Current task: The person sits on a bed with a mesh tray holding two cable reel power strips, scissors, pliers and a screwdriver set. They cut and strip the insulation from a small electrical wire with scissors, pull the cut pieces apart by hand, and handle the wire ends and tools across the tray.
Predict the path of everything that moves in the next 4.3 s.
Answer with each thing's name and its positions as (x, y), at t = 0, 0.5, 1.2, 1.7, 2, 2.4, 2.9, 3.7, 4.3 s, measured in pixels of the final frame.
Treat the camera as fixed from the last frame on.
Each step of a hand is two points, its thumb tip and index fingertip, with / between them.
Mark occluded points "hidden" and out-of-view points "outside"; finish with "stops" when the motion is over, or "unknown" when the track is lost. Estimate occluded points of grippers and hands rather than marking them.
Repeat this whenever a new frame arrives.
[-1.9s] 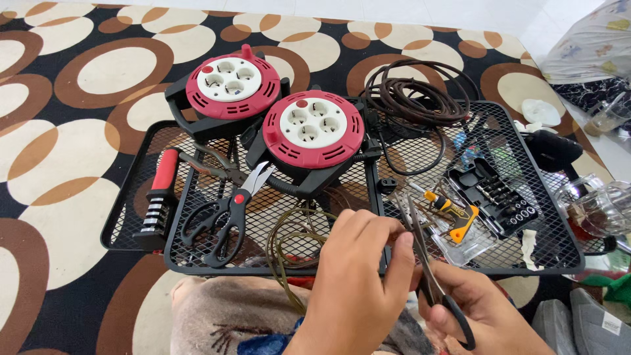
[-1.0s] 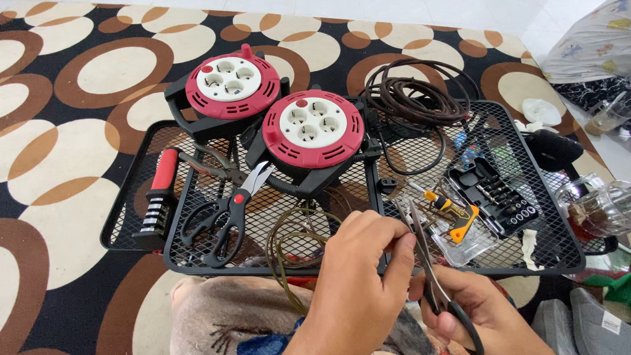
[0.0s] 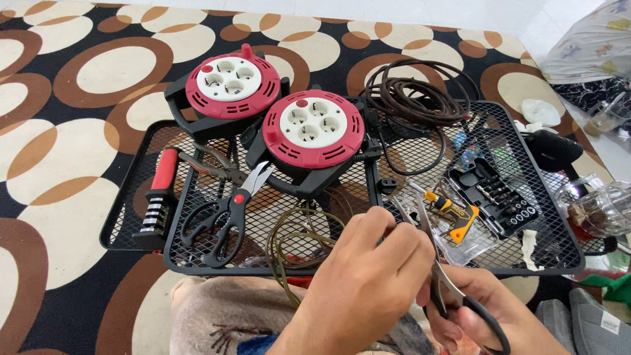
slim black-handled scissors: (437, 266) (433, 264) (435, 264) (431, 264) (427, 265) (434, 261) (438, 261) (439, 267) (448, 273)
left hand: (419, 280)/(421, 259) (409, 269)/(414, 241) (414, 257)/(417, 243) (412, 257)/(414, 241) (408, 246)/(404, 241) (413, 270)/(420, 244) (421, 250)/(420, 240) (418, 242)/(411, 239) (432, 246)/(442, 240)
right hand: (465, 310)/(421, 298) (461, 306)/(420, 294) (459, 313)/(418, 293) (455, 309)/(417, 299) (446, 309)/(414, 296) (460, 304)/(417, 279) (477, 302)/(426, 280) (465, 314)/(429, 300) (495, 328)/(446, 318)

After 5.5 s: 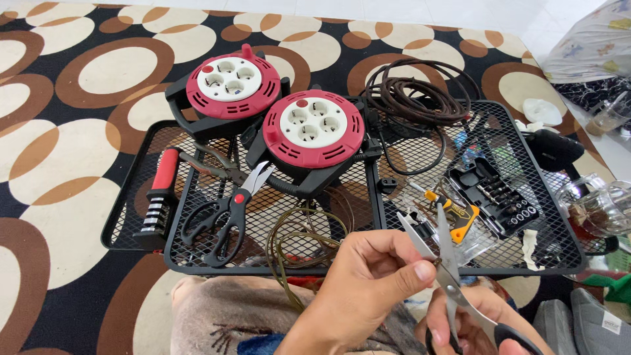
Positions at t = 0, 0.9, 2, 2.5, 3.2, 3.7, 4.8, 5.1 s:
slim black-handled scissors: (449, 281) (443, 267) (441, 265) (442, 266) (448, 266) (444, 262) stops
olive-brown electrical wire: (296, 250) (297, 251) (298, 247) (299, 248) (303, 247) (304, 244) stops
left hand: (427, 269)/(419, 271) (428, 251)/(423, 240) (419, 273)/(424, 241) (419, 261)/(424, 239) (430, 253)/(431, 237) (422, 258)/(431, 235) (423, 262)/(432, 232) (420, 252)/(426, 227)
right hand: (509, 348)/(440, 340) (485, 316)/(423, 288) (462, 320)/(425, 300) (456, 321)/(430, 298) (479, 318)/(426, 291) (463, 310)/(432, 292) (470, 301)/(427, 285) (459, 302)/(427, 292)

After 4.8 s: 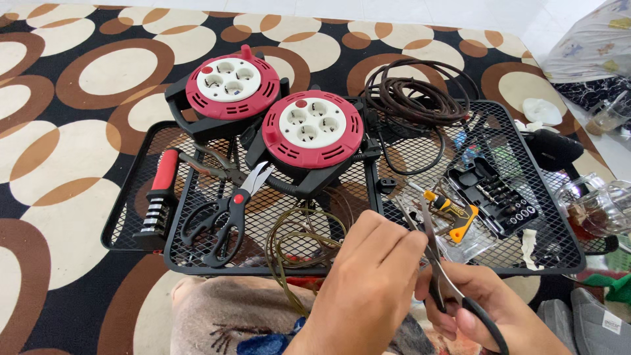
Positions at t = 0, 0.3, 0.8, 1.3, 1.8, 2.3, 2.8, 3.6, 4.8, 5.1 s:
slim black-handled scissors: (436, 266) (432, 265) (398, 235) (364, 208) (373, 230) stops
olive-brown electrical wire: (294, 248) (294, 248) (289, 244) (287, 239) (287, 237) (299, 252) (297, 246) (289, 251) (295, 262) (295, 263)
left hand: (413, 270)/(421, 241) (409, 260)/(415, 236) (397, 229)/(392, 219) (400, 224)/(393, 218) (394, 237)/(391, 231) (436, 252)/(433, 248) (470, 265)/(470, 264) (421, 270)/(422, 267) (444, 303)/(440, 284) (463, 316)/(457, 293)
right hand: (460, 308)/(420, 291) (450, 309)/(420, 298) (400, 271)/(417, 253) (400, 242)/(401, 232) (407, 247)/(415, 208) (440, 259)/(442, 241) (480, 264)/(493, 255) (430, 278)/(437, 264) (444, 296)/(449, 286) (463, 304)/(469, 293)

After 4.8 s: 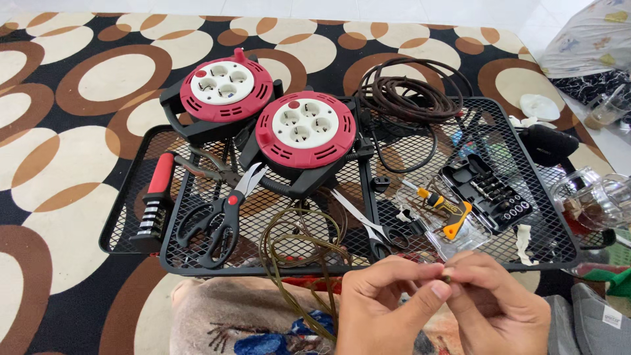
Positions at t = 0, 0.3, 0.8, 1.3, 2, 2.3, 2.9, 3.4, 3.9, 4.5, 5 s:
olive-brown electrical wire: (298, 254) (298, 254) (300, 257) (301, 256) (306, 256) (308, 256) (308, 256) (292, 236) (326, 262) (333, 258) (335, 257)
left hand: (444, 289)/(440, 271) (462, 299)/(455, 277) (480, 317)/(468, 297) (469, 308)/(459, 283) (450, 300)/(439, 293) (458, 303)/(443, 297) (462, 308)/(457, 304) (367, 250)/(362, 230) (289, 198)/(286, 195) (307, 203)/(302, 206) (308, 204)/(301, 208)
right hand: (445, 284)/(449, 274) (463, 290)/(468, 279) (480, 302)/(485, 284) (467, 298)/(472, 286) (466, 309)/(461, 296) (473, 306)/(469, 286) (468, 312)/(479, 297) (455, 233)/(450, 218) (446, 195)/(441, 179) (524, 190)/(528, 195) (507, 195)/(511, 200)

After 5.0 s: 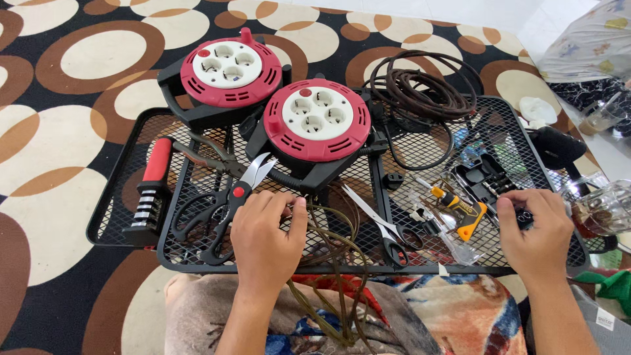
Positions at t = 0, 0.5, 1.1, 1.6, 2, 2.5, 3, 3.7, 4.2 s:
olive-brown electrical wire: (327, 258) (328, 257) (329, 254) (329, 254) (332, 242) (333, 245) (327, 250) (328, 252) (313, 258)
left hand: (301, 200)/(293, 205) (302, 201)/(295, 206) (299, 200)/(292, 203) (300, 201)/(292, 206) (340, 239)/(313, 207) (345, 256)/(326, 203) (338, 244)/(301, 222) (331, 232)/(305, 200) (254, 223)/(254, 255)
right hand: (504, 199)/(507, 205) (507, 200)/(511, 204) (509, 203)/(510, 207) (509, 202)/(509, 205) (509, 203)/(509, 206) (505, 202)/(509, 207) (502, 201)/(507, 205) (499, 203)/(504, 206) (508, 211)/(516, 219)

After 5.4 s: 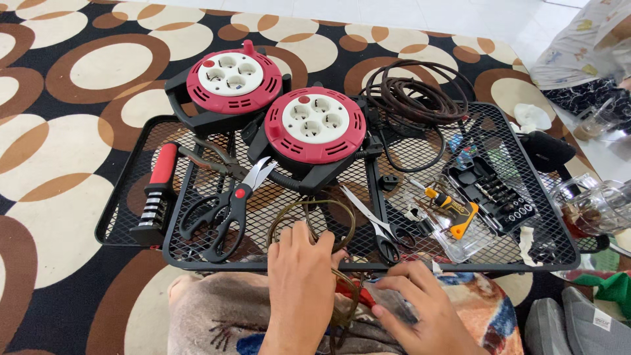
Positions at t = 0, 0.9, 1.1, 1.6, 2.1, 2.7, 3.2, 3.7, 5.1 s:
olive-brown electrical wire: (330, 245) (183, 285) (188, 285) (202, 290) (322, 258) (342, 268) (327, 271) (322, 281) (296, 294)
cream socket strip: hidden hidden hidden (368, 300) hidden hidden (428, 338) (442, 341) (439, 335)
left hand: (343, 252)/(330, 243) (172, 281)/(178, 280) (159, 300)/(189, 309) (218, 271)/(206, 255) (293, 332)/(255, 260) outside/(422, 339) (408, 321)/(394, 300) (348, 334)/(342, 329) (420, 279)/(432, 297)
right hand: (377, 311)/(381, 286) (354, 341)/(350, 296) (342, 345)/(338, 299) (371, 349)/(370, 337) (468, 251)/(446, 252) (435, 236)/(418, 242) (459, 322)/(410, 296) (462, 347)/(434, 321) (453, 266)/(446, 258)

